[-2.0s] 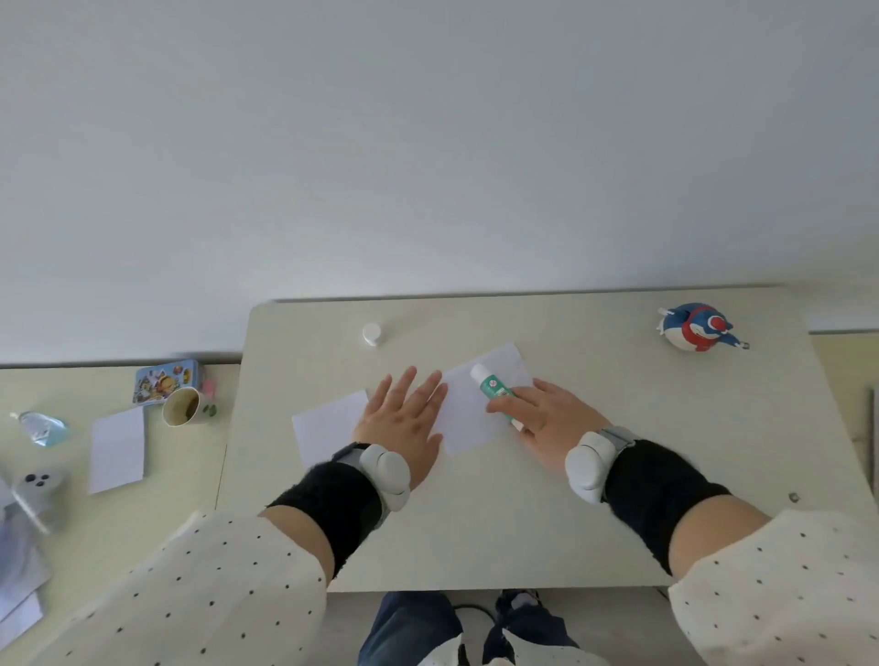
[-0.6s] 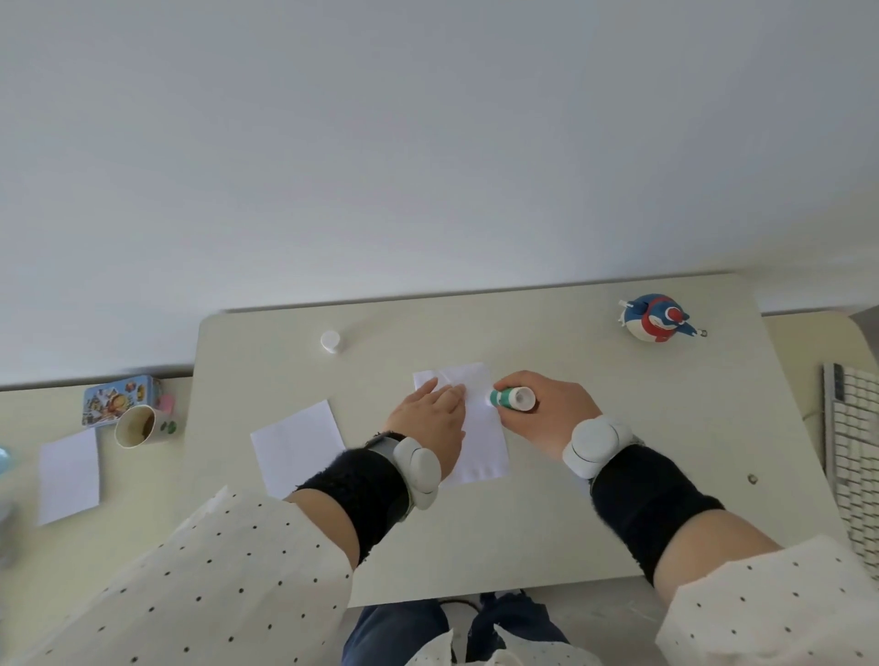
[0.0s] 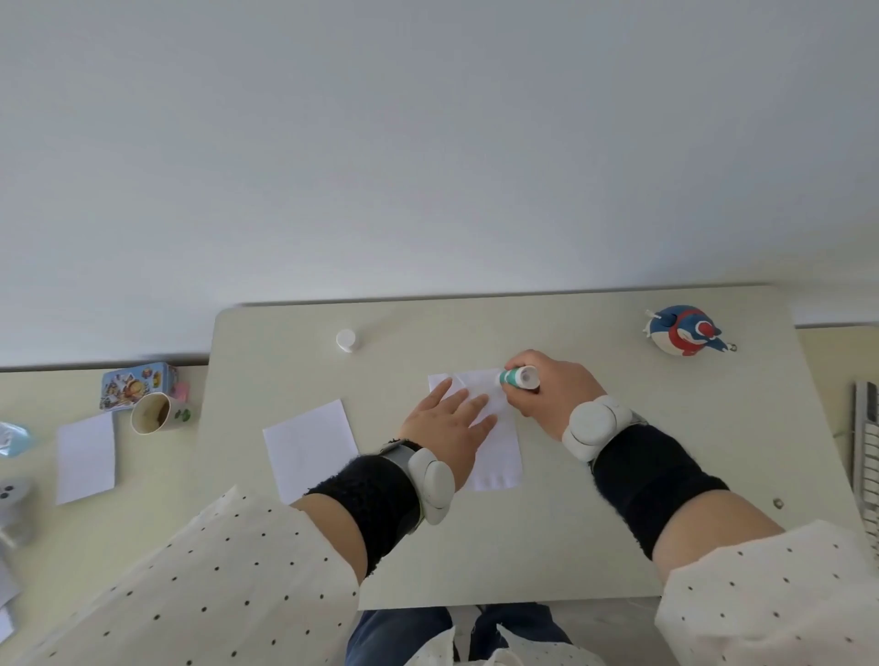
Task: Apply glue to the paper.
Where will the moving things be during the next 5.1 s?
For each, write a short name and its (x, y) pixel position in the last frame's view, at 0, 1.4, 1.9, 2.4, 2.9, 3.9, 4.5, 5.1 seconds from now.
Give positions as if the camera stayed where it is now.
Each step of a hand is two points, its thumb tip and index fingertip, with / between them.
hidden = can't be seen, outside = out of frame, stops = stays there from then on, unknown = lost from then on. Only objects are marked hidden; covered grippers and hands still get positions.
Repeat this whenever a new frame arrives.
green and white glue stick: (518, 378) (520, 410) (518, 398) (528, 445) (526, 422) (570, 475) (495, 413) (477, 401)
left hand: (475, 438)/(497, 401) (466, 434)/(491, 391) (480, 447)/(493, 393) (481, 451)/(492, 393) (483, 452)/(491, 393) (486, 451)/(473, 390) (432, 450)/(462, 418) (423, 447)/(460, 420)
right hand: (509, 382)/(508, 373) (511, 415)/(516, 404) (509, 400)/(512, 392) (523, 450)/(522, 437) (519, 425)/(518, 415) (557, 485)/(574, 478) (485, 422)/(487, 404) (468, 404)/(471, 397)

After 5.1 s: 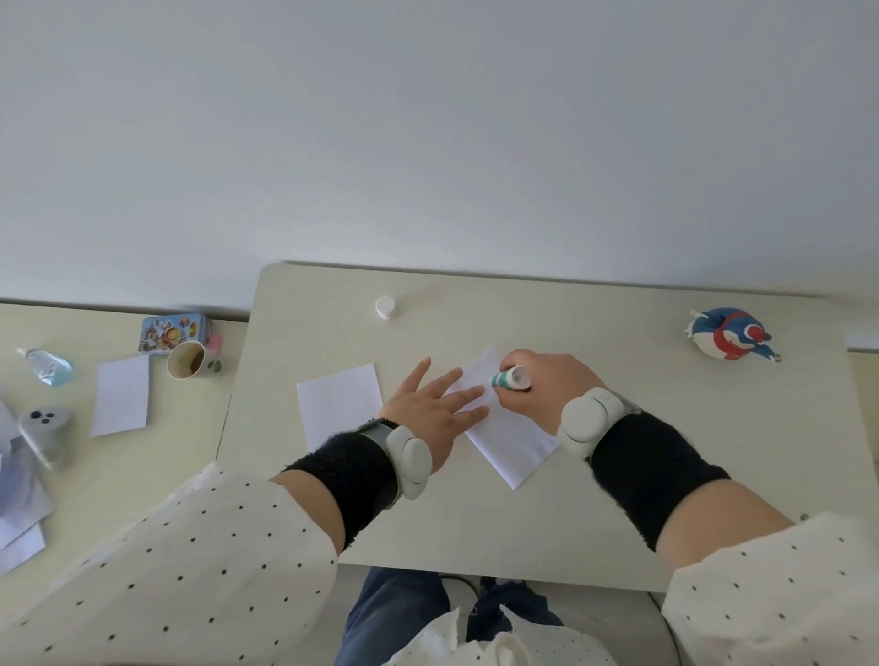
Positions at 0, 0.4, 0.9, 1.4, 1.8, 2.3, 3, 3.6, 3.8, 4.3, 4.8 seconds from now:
green and white glue stick: (510, 379) (503, 350) (517, 362) (514, 394) (517, 421) (520, 459) (555, 429) (542, 415) (518, 420) (554, 388) (565, 382)
left hand: (451, 418)/(489, 397) (451, 421)/(489, 398) (452, 424)/(490, 398) (449, 424)/(488, 397) (451, 426)/(489, 398) (447, 427)/(489, 396) (443, 435)/(487, 395) (451, 450)/(495, 422) (451, 453)/(498, 427) (455, 452)/(498, 428) (476, 447)/(497, 430)
right hand: (501, 381)/(503, 376) (499, 352)/(496, 342) (510, 370)/(509, 352) (509, 396)/(507, 385) (511, 427)/(510, 414) (518, 462)/(516, 448) (538, 441)/(551, 434) (526, 418)/(541, 416) (506, 422)/(516, 416) (542, 389)/(553, 389) (553, 385)/(559, 373)

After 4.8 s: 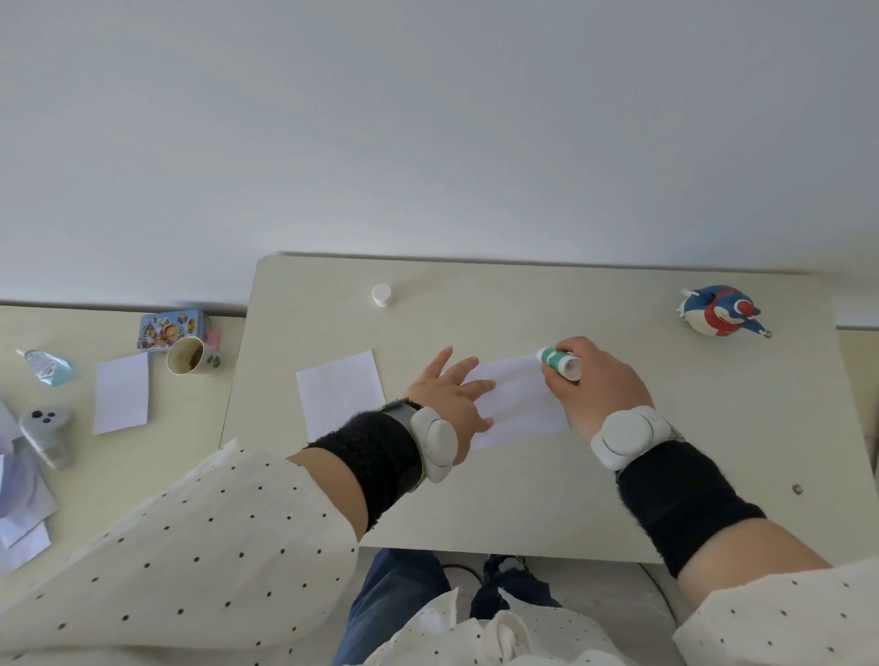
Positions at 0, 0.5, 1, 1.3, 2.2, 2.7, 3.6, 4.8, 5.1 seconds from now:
green and white glue stick: (559, 361) (541, 374) (580, 346) (558, 361) (520, 395) (504, 442) (530, 398) (537, 339) (541, 352)
left hand: (474, 428)/(494, 412) (470, 432)/(498, 411) (458, 430)/(501, 412) (470, 431)/(511, 401) (460, 401)/(495, 362) (460, 397)/(495, 362) (474, 409)/(490, 384) (477, 444)/(502, 415) (495, 458)/(511, 412)
right hand: (548, 364)/(554, 353) (529, 376)/(538, 374) (571, 348)/(578, 337) (543, 372)/(553, 361) (515, 393)/(524, 400) (501, 443)/(509, 438) (517, 404)/(518, 394) (543, 343)/(535, 335) (526, 360)/(531, 345)

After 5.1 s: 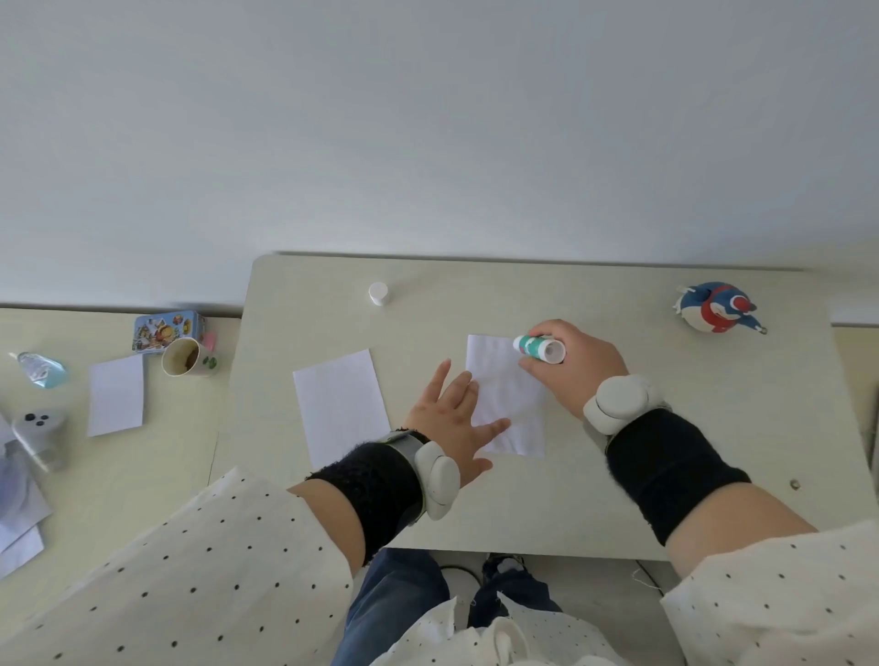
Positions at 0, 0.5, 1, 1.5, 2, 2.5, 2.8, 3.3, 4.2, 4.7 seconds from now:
green and white glue stick: (538, 349) (514, 362) (539, 331) (533, 347) (505, 344) (514, 358) (542, 368) (526, 375) (522, 370) (533, 440)
left hand: (494, 455)/(509, 410) (492, 454)/(510, 409) (497, 449)/(515, 404) (503, 371)/(484, 351) (510, 333)/(507, 338) (507, 349)/(502, 348) (481, 407)/(477, 348) (494, 422)/(491, 353) (496, 439)/(493, 354) (496, 438)/(493, 354)
right hand: (523, 357)/(529, 342) (513, 365)/(514, 362) (525, 337)/(532, 331) (523, 365)/(546, 348) (511, 376)/(522, 360) (514, 357)/(513, 348) (543, 373)/(536, 360) (524, 379)/(519, 368) (520, 368)/(518, 361) (534, 442)/(528, 432)

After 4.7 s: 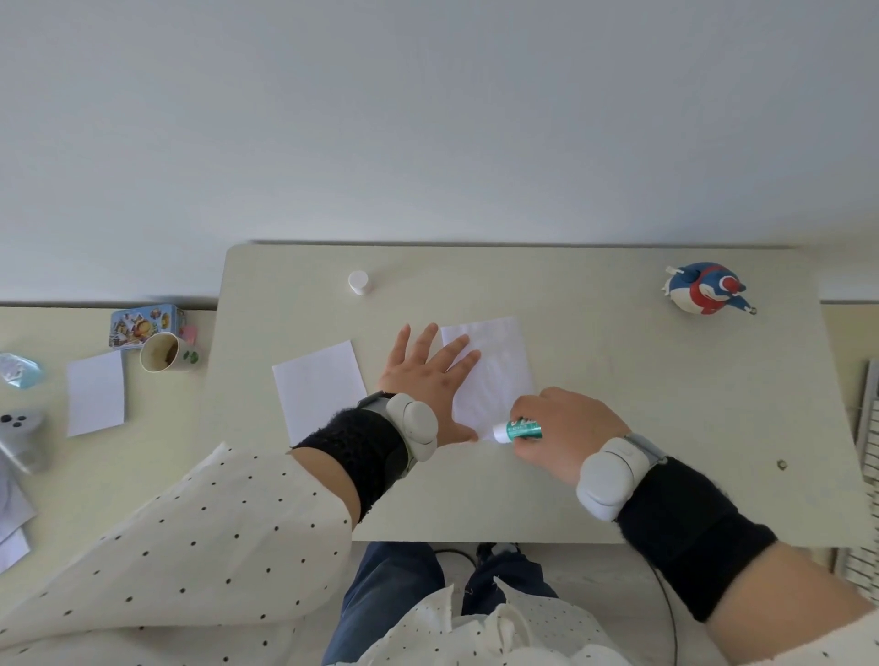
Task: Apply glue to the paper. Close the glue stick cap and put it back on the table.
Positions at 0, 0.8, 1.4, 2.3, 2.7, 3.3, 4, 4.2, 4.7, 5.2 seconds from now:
green and white glue stick: (519, 430) (514, 374) (524, 351) (512, 370) (513, 370) (510, 371) (547, 384) (551, 368) (550, 191) hidden
left hand: (482, 428)/(478, 343) (481, 390)/(461, 370) (469, 383)/(474, 346) (474, 400)/(476, 346) (473, 402)/(475, 346) (473, 407)/(476, 346) (490, 404)/(475, 343) (484, 369)/(472, 345) (554, 155)/(553, 180) unknown
right hand: (521, 431)/(515, 421) (511, 375)/(514, 364) (524, 350)/(524, 345) (512, 368)/(513, 359) (514, 370)/(513, 359) (512, 370)/(512, 362) (547, 388)/(543, 370) (553, 376)/(555, 355) (537, 233)/(564, 185) outside

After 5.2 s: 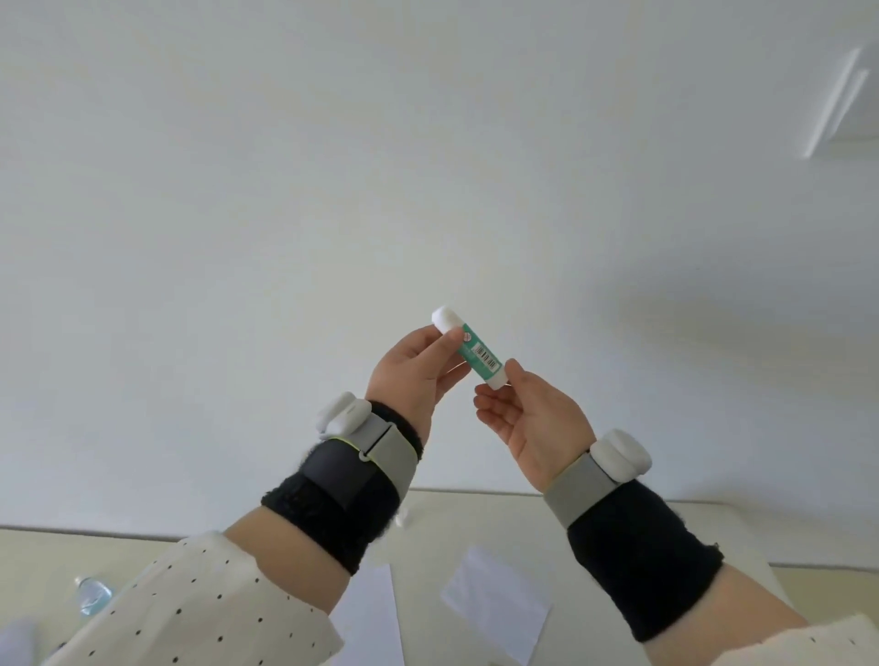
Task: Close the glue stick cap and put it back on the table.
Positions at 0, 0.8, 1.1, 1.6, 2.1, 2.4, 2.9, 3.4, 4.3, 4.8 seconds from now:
green and white glue stick: (471, 347) (463, 316) (464, 316) (457, 316) (455, 317) (461, 320) (458, 318) (454, 314) (486, 306) (496, 306)
left hand: (458, 333)/(465, 336) (447, 299)/(452, 301) (448, 296)/(452, 296) (444, 295)/(446, 299) (444, 296)/(446, 300) (445, 299)/(449, 301) (444, 295)/(446, 302) (440, 292)/(442, 299) (474, 277)/(475, 286) (483, 275)/(484, 284)
right hand: (508, 364)/(485, 376) (492, 353)/(490, 336) (501, 332)/(480, 342) (495, 334)/(472, 341) (487, 338)/(474, 339) (502, 329)/(473, 349) (492, 336)/(478, 336) (481, 341)/(482, 333) (524, 323)/(496, 336) (530, 325)/(503, 337)

